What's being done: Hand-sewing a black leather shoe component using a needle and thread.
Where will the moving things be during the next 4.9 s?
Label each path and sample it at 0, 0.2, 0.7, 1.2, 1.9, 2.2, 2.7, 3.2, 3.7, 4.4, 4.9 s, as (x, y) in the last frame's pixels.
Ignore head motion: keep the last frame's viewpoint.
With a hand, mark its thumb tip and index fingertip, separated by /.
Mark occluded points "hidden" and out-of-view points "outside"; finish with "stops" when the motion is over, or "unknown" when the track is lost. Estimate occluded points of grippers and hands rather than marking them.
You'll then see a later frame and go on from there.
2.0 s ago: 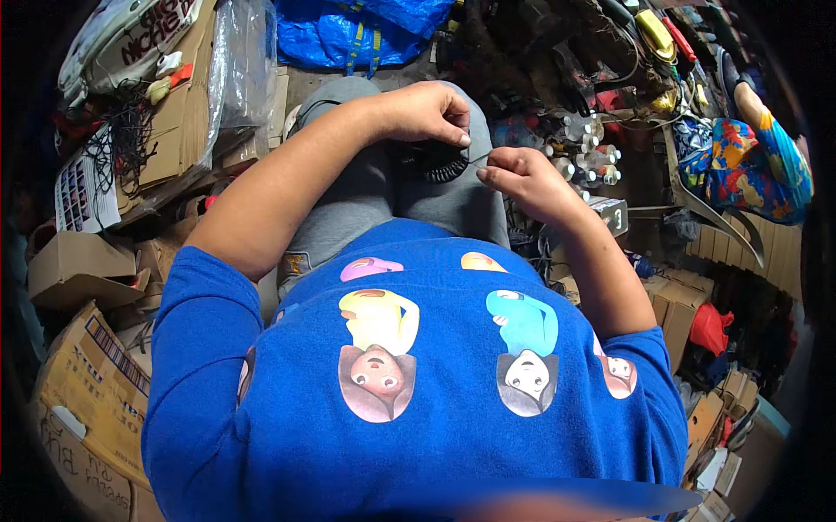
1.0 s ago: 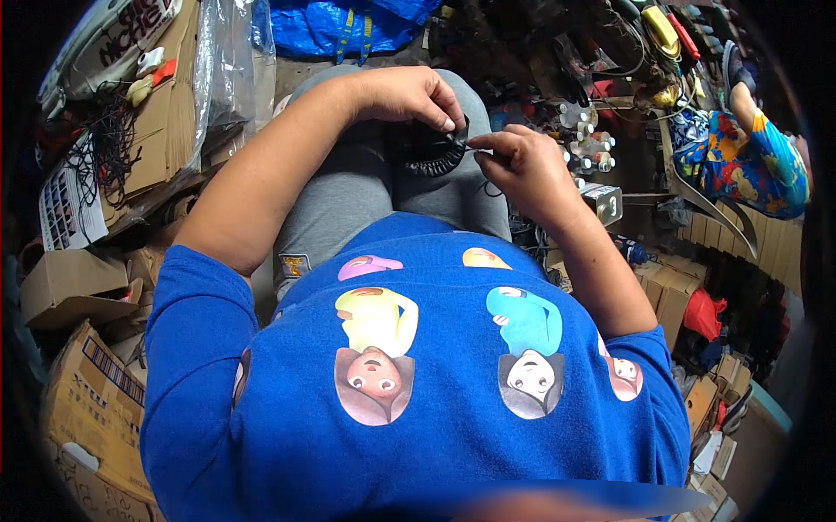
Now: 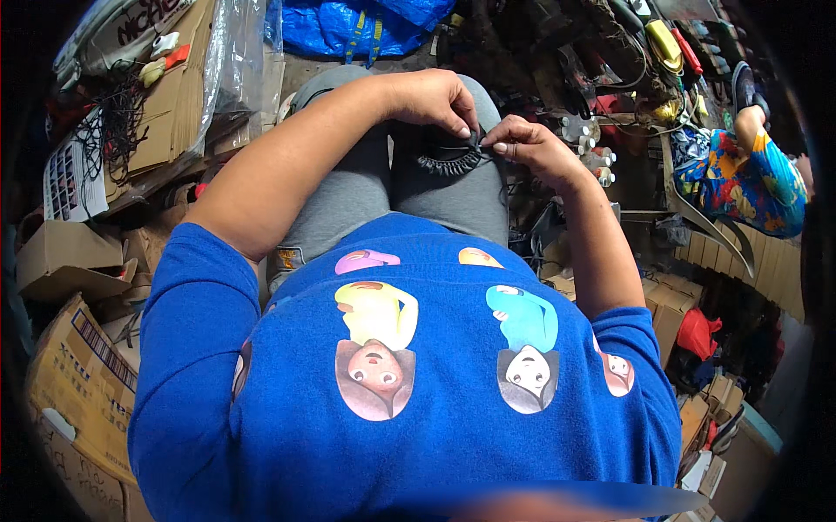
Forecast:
black sewing thread: (500, 180) (500, 179) (495, 175) (494, 175) (329, 92) (330, 90) (326, 88) (327, 88) (330, 87) (328, 90) (334, 84)
left hand: (464, 139)/(472, 133) (462, 136)/(469, 131) (452, 139)/(467, 134) (452, 137)/(465, 131) (416, 146)/(430, 135) (424, 140)/(444, 132) (423, 138)/(443, 134) (425, 142)/(443, 137) (434, 148)/(443, 145) (428, 149)/(441, 143) (439, 139)/(449, 129)
right hand: (496, 152)/(484, 146) (491, 151)/(480, 144) (503, 148)/(483, 137) (479, 152)/(474, 143) (490, 185)/(476, 156) (493, 172)/(477, 151) (495, 164)/(476, 150) (494, 165)/(476, 150) (488, 166)/(472, 150) (483, 168)/(470, 149) (478, 159)/(467, 143)

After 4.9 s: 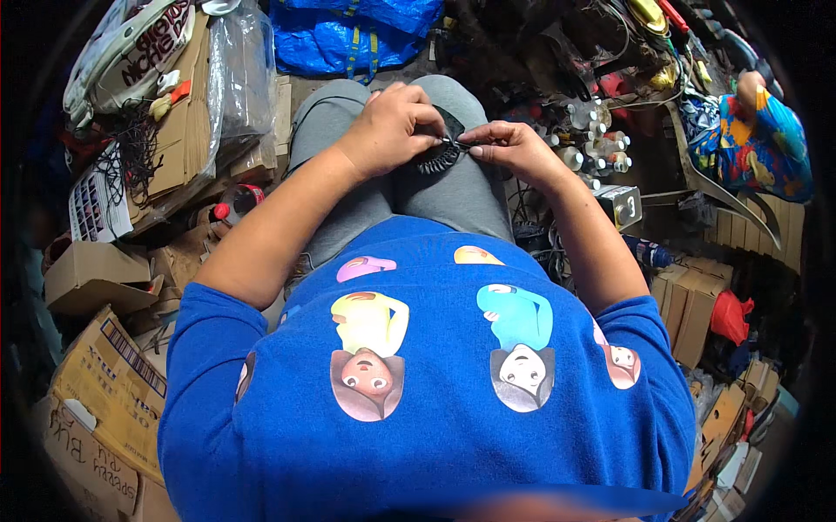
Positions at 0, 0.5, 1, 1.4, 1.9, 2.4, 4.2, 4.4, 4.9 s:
black leather shoe piece: (441, 141) (428, 139) (437, 141) (440, 140) (440, 139) (440, 143) (418, 135) stops
steel sewing needle: (455, 144) (432, 140) (438, 141) (437, 142) (435, 144) (436, 144) hidden (394, 132) (305, 116)
steel sewing needle: (445, 141) (461, 145) (457, 146) (452, 148) (476, 141) (490, 141) hidden hidden hidden
black sewing thread: (324, 100) (322, 98) (323, 102) (326, 101) (327, 109) (332, 110) (447, 144) (457, 144) (367, 114)
left hand: (430, 138)/(438, 127) (424, 96)/(425, 86) (425, 145)/(427, 133) (439, 148)/(438, 138) (427, 142)/(426, 136) (426, 144)/(429, 137) (100, 112)/(102, 97) (378, 132)/(396, 114) (299, 120)/(302, 123)
right hand: (473, 154)/(461, 140) (473, 155)/(461, 141) (467, 154)/(456, 141) (458, 151)/(456, 145) (487, 166)/(490, 160) (506, 117)/(509, 109) (625, 227)/(626, 208) (516, 172)/(510, 134) (502, 147)/(502, 156)

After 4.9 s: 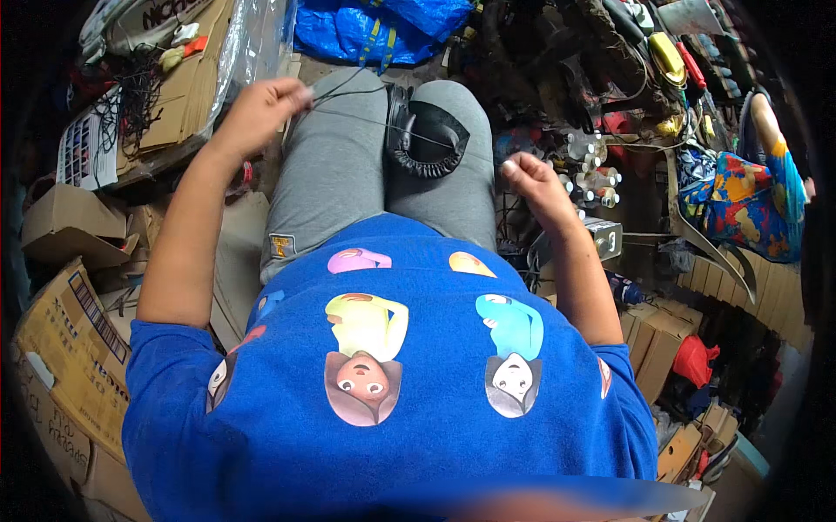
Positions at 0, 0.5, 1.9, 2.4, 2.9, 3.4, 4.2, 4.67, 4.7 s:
black leather shoe piece: (427, 137) (434, 153) (422, 161) (421, 157) (422, 141) (422, 141) (429, 159) stops
steel sewing needle: (317, 97) hidden hidden hidden hidden hidden (461, 144) (530, 149) (533, 158)
steel sewing needle: hidden (469, 147) (453, 154) (454, 147) (461, 156) (468, 165) hidden hidden hidden
black sewing thread: (379, 107) (343, 84) (329, 86) (326, 89) (432, 146) (421, 142) (342, 86) (475, 168) (477, 167)
left hand: (311, 99)/(312, 103) (450, 145)/(457, 130) (435, 152)/(455, 147) (440, 149)/(448, 143) (363, 157)/(375, 140) (367, 48)/(350, 83) (453, 142)/(452, 129) (456, 144)/(446, 131) (455, 143)/(445, 131)
right hand: (504, 166)/(501, 174) (485, 152)/(482, 143) (474, 162)/(462, 154) (464, 159)/(460, 148) (468, 171)/(470, 155) (536, 140)/(530, 175) (462, 157)/(468, 157) (533, 178)/(540, 185) (538, 179)/(540, 184)

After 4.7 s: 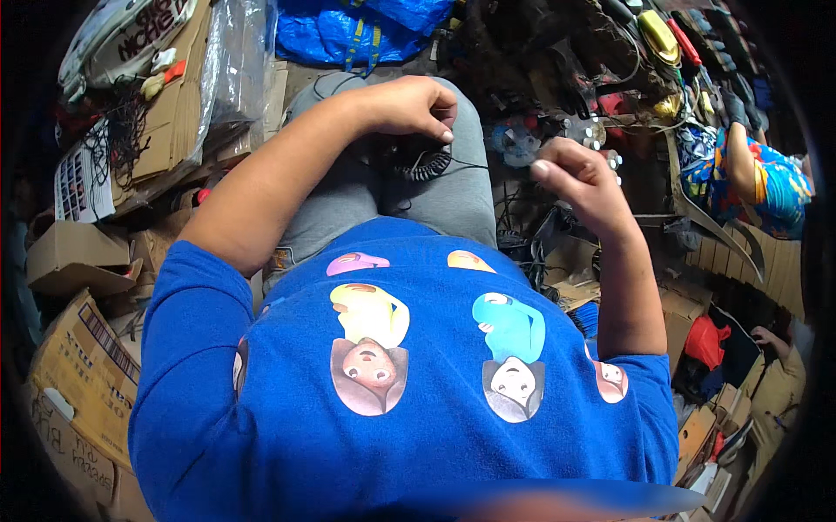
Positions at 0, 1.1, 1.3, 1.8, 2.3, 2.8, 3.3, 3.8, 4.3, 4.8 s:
steel sewing needle: (526, 151) (456, 154) (456, 153) (452, 154) (450, 149) (447, 149) hidden hidden hidden hidden
steel sewing needle: hidden hidden hidden hidden hidden hidden (307, 79) (428, 152) (431, 157) (433, 159)
black sewing thread: (470, 164) (461, 164) (461, 164) (460, 164) (335, 85) (328, 88) (352, 102) (330, 88) stops
left hand: (446, 141)/(435, 128) (437, 141)/(448, 139) (438, 141)/(449, 138) (435, 140)/(446, 138) (437, 141)/(448, 139) (437, 144)/(440, 136) (296, 76)/(315, 64) (396, 152)/(410, 144) (396, 154)/(415, 150) (397, 156)/(416, 152)
right hand: (533, 173)/(536, 177) (483, 164)/(469, 155) (481, 160)/(469, 149) (476, 162)/(466, 151) (479, 164)/(465, 149) (457, 157)/(450, 143) (467, 182)/(453, 162) (470, 172)/(452, 159) stops

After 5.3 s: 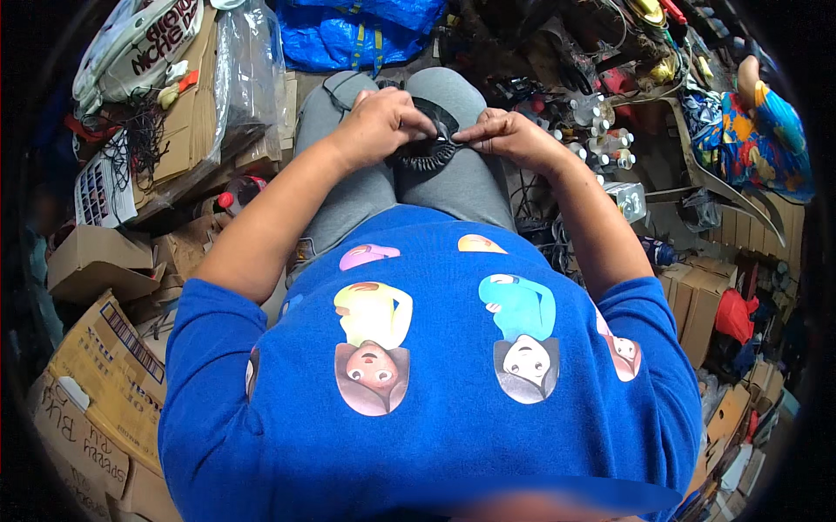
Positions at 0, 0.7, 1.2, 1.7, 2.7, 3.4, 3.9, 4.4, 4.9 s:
black leather shoe piece: (431, 137) (430, 135) (430, 134) (434, 134) (433, 132) (411, 131) stops
steel sewing needle: hidden (449, 139) (432, 138) hidden hidden (359, 86) (282, 135) (338, 130) (394, 130)
steel sewing needle: (441, 138) (436, 139) (453, 138) (446, 138) (489, 123) (510, 91) hidden hidden hidden
black sewing thread: (337, 89) (336, 87) (338, 89) (338, 87) (476, 154) (462, 138) (455, 139) (362, 112) (418, 134)
left hand: (417, 136)/(430, 132) (415, 143)/(418, 137) (417, 147)/(427, 129) (427, 138)/(424, 131) (424, 136)/(425, 130) (329, 81)/(337, 88) (271, 135)/(270, 122) (140, 124)/(134, 98) (387, 133)/(368, 131)
right hand: (474, 151)/(456, 138) (470, 154)/(452, 139) (465, 146)/(453, 131) (456, 143)/(458, 139) (501, 108)/(506, 100) (575, 66)/(556, 68) (537, 150)/(528, 141) (621, 222)/(619, 212) (470, 133)/(485, 138)

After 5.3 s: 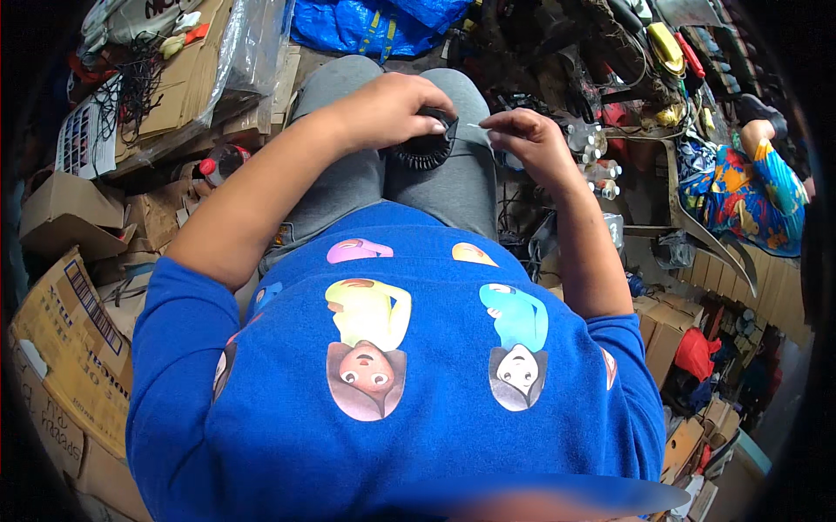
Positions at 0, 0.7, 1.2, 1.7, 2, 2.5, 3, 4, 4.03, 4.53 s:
black leather shoe piece: (423, 144) (421, 146) (419, 151) (420, 153) (412, 150) (425, 137) (419, 126) (419, 126) (419, 126) (423, 135)
steel sewing needle: hidden hidden hidden hidden hidden (453, 130) (491, 104) (508, 145) (513, 155) hidden
steel sewing needle: (475, 125) (450, 141) (444, 141) hidden hidden hidden hidden hidden hidden hidden
black sewing thread: (475, 142) (477, 152) (463, 157) (459, 156) (466, 152) (478, 147) (470, 120) (440, 132) (439, 133) (333, 86)
left hand: (435, 122)/(444, 110) (437, 139)/(447, 135) (427, 143)/(449, 139) (424, 145)/(438, 143) (426, 137)/(440, 128) (418, 130)/(425, 110) (397, 51)/(425, 74) (313, 80)/(323, 77) (296, 98)/(310, 81) (400, 169)/(411, 146)
right hand: (494, 136)/(485, 122) (465, 156)/(459, 143) (474, 156)/(457, 146) (477, 140)/(451, 139) (457, 147)/(448, 141) (469, 135)/(467, 130) (508, 86)/(490, 89) (522, 147)/(519, 144) (524, 163)/(522, 154) (444, 130)/(446, 105)

